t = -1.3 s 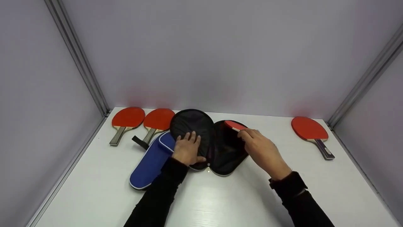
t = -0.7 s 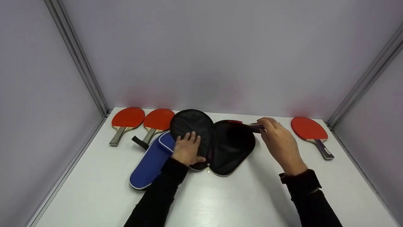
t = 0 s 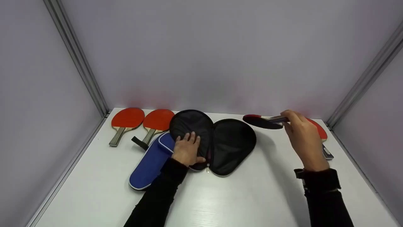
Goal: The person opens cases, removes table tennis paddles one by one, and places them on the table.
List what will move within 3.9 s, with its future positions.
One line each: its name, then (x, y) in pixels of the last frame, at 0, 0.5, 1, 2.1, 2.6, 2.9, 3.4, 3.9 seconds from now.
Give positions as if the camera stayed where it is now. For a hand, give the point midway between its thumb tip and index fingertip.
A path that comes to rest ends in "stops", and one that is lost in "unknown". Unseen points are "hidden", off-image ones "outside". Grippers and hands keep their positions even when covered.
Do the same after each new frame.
red and black table tennis paddle: (268, 122) (284, 123) (285, 124) (280, 124) (279, 129) stops
right hand: (283, 119) (299, 120) (298, 124) (288, 137) (285, 147) (283, 152) (276, 142) (250, 147)

